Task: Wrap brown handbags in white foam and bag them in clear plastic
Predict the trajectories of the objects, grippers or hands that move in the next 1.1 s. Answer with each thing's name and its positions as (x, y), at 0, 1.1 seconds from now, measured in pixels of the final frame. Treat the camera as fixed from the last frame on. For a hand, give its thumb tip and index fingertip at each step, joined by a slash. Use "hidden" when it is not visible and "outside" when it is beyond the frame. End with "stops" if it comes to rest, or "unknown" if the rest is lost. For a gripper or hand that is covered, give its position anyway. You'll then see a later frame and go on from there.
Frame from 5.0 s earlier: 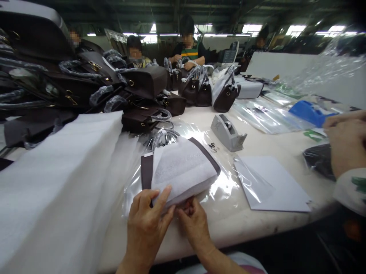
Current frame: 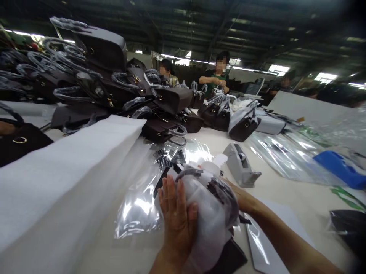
brown handbag wrapped in white foam: (203, 225) (206, 204)
left hand: (189, 205)/(178, 186) (138, 222)/(149, 210)
right hand: (219, 182)/(206, 171) (231, 175)/(229, 178)

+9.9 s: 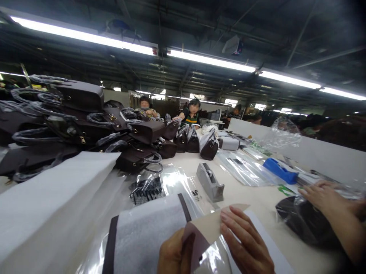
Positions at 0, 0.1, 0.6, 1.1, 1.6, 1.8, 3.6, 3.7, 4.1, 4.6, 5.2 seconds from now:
brown handbag wrapped in white foam: (149, 232) (149, 232) (149, 232) (148, 273) outside outside (168, 236) (165, 238) (167, 211) stops
white cardboard sheet: (216, 232) (215, 231) (185, 225) (157, 234) (151, 232) (150, 233) hidden hidden (174, 219) stops
clear plastic bag with black print: (163, 190) (163, 190) (163, 190) (163, 190) (163, 190) (163, 190) (163, 190) (163, 190) (163, 190) (144, 186) (148, 180)
left hand: (195, 234)/(203, 241) (194, 236)/(203, 240) (161, 241)/(167, 239) (121, 247)/(120, 268) (119, 246)/(109, 273) (119, 247)/(111, 273) outside/(158, 251) outside/(151, 263) (126, 265)/(137, 239) (132, 234)/(138, 233) (143, 174)/(141, 179)
right hand: (230, 242)/(221, 232) (229, 243)/(219, 234) (212, 213)/(207, 211) (183, 222)/(192, 226) (166, 264)/(161, 260) (166, 262)/(164, 256) unknown

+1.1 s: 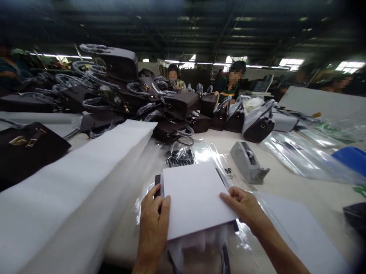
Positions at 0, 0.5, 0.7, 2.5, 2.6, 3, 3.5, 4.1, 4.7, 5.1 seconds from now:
brown handbag wrapped in white foam: (194, 227) (193, 231) (194, 231) (208, 202) (205, 203) (208, 181) stops
white cardboard sheet: (197, 198) (193, 195) (193, 196) hidden hidden (215, 190) (215, 190) (215, 190) hidden hidden
clear plastic bag with black print: (194, 164) (194, 164) (194, 164) (194, 164) (194, 164) (194, 164) (186, 149) (189, 144) (195, 136) (194, 141)
left hand: (168, 199)/(168, 214) (166, 198)/(161, 215) (166, 198)/(162, 215) (199, 238)/(195, 210) (189, 240)/(190, 216) (168, 210)/(175, 195) (171, 190)/(175, 191) (179, 143)/(177, 148) (183, 177)/(185, 182) (186, 178)/(188, 180)
right hand: (222, 194)/(231, 200) (210, 225)/(203, 220) (211, 224)/(206, 218) unknown

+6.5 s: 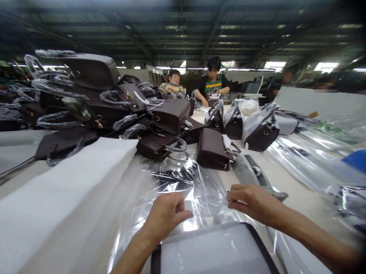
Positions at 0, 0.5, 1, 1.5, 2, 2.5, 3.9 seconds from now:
brown handbag wrapped in white foam: (210, 251) (210, 251) (210, 251) (210, 251) (210, 251) (210, 251) outside
clear plastic bag with black print: (192, 202) (189, 197) (190, 197) (193, 196) (195, 192) (196, 195) hidden
left hand: (192, 214)/(179, 214) (199, 228)/(186, 211) (194, 210)/(179, 207) (192, 186)/(185, 192) (195, 185)/(192, 197) (191, 195)/(192, 195) unknown
right hand: (227, 204)/(232, 211) (207, 208)/(212, 209) (214, 208)/(210, 195) (212, 217)/(212, 221) (208, 202)/(197, 193) (209, 201)/(212, 199) (248, 235)/(231, 215)

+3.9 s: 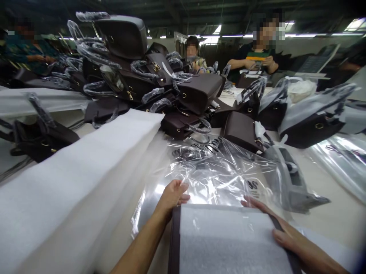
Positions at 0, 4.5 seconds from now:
brown handbag wrapped in white foam: (229, 242) (225, 233)
right hand: (270, 223)/(249, 202) outside

